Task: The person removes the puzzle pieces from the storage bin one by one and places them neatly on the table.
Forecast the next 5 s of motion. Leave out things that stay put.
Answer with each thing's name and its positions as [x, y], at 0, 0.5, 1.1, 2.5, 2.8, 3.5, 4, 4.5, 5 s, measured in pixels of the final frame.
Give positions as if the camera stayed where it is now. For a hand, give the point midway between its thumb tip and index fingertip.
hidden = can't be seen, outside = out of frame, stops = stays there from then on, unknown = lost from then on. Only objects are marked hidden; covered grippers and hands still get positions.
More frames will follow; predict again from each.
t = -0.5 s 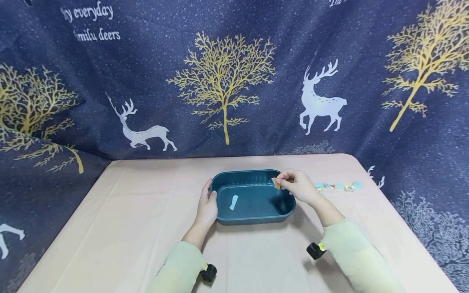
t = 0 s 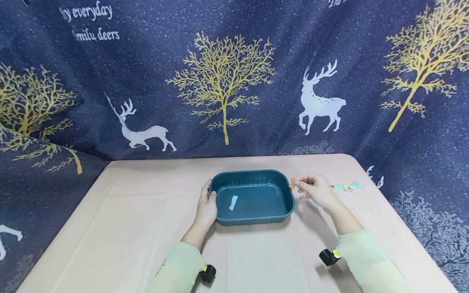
orange puzzle piece: [293, 183] [310, 189] [327, 187] [330, 193] stops
right hand: [295, 182] [313, 184] [330, 183] [338, 191] [340, 189] [317, 178] [292, 177] [267, 178] [247, 186]

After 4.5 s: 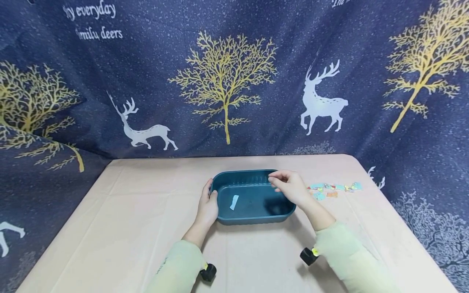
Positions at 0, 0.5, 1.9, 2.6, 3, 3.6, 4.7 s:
long light blue puzzle piece: [234, 202] [234, 202] [234, 202] [236, 201] [237, 201] [253, 190] [320, 187]
right hand: [269, 178] [249, 186] [233, 203] [234, 202] [236, 197] [256, 185] [328, 182]

